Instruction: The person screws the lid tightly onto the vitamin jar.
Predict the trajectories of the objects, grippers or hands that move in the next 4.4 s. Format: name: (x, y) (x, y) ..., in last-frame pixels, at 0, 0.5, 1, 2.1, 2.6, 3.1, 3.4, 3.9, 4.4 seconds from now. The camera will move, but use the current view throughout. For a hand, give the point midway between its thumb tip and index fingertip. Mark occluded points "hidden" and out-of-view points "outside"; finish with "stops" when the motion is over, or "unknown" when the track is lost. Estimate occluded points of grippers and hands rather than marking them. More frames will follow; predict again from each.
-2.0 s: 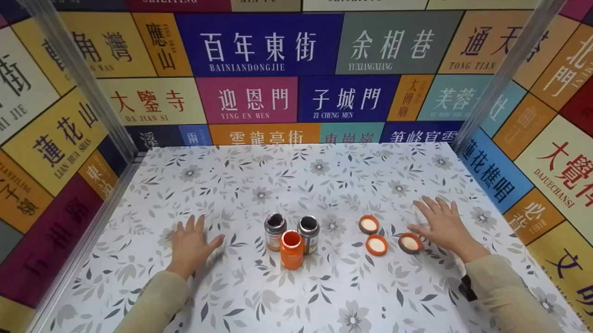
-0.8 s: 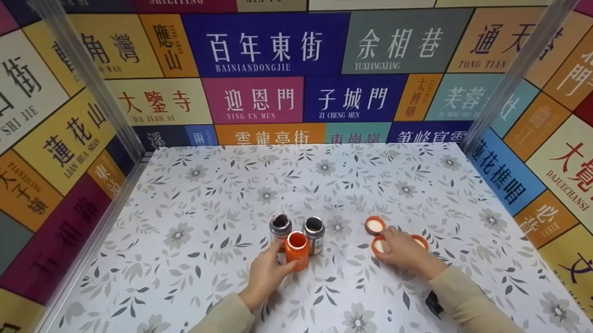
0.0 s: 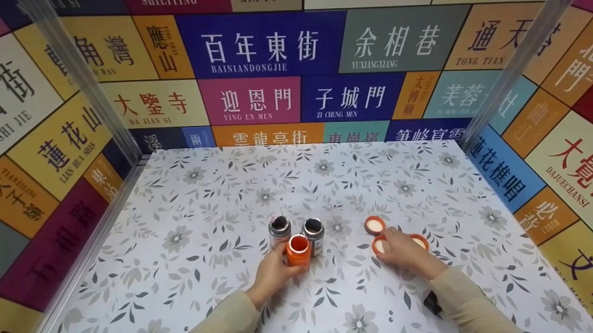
orange vitamin jar: (298, 253) (301, 255) (308, 257) (316, 266) stops
orange lid: (380, 245) (380, 245) (372, 241) (340, 254) (334, 253) (325, 253) (323, 253) (319, 256) (318, 257)
left hand: (307, 251) (309, 252) (316, 256) (324, 266) stops
right hand: (384, 241) (383, 241) (372, 235) (343, 248) (336, 247) (327, 250) (323, 250) (319, 253) (318, 254)

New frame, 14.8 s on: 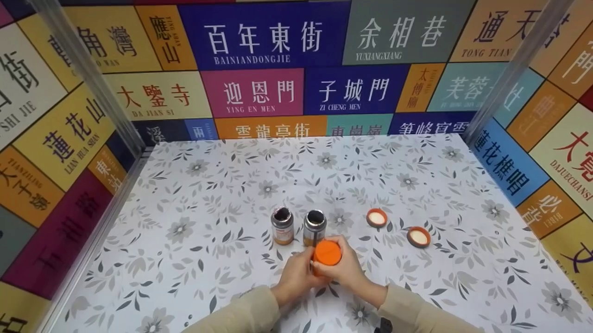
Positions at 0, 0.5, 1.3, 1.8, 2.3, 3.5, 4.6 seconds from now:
orange vitamin jar: (320, 268) (320, 268) (278, 251) (242, 241) stops
orange lid: (327, 253) (327, 252) (276, 236) (240, 226) (235, 223) stops
left hand: (331, 263) (331, 262) (287, 246) (252, 237) (249, 234) (308, 230) (320, 224)
right hand: (325, 247) (324, 246) (367, 231) (379, 228) (381, 231) (387, 228) (399, 222)

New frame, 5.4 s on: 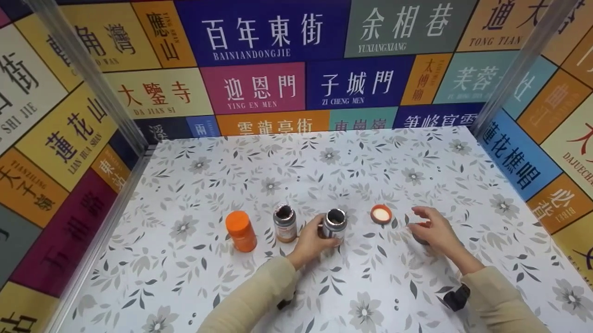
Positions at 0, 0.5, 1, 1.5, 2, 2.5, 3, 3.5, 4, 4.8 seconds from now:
gray lid with orange inside: (421, 238) (421, 232) (419, 229) (398, 222) (374, 222) (363, 220) (358, 218) (351, 213) (341, 216) (338, 218)
right hand: (416, 212) (420, 226) (424, 225) (398, 217) (375, 217) (365, 215) (362, 212) (354, 208) (341, 211) (338, 214)

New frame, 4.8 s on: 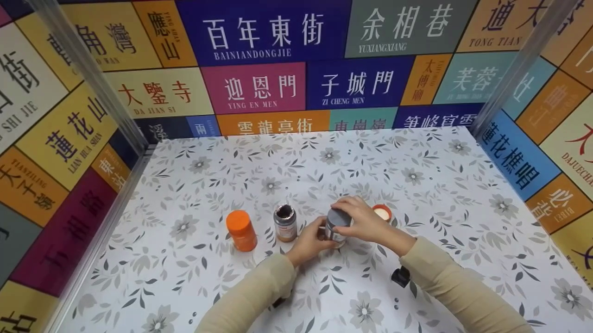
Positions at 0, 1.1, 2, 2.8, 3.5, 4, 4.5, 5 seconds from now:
right hand: (338, 213) (337, 212) (347, 212) (340, 214) (349, 212) (351, 213) (350, 211) (343, 213)

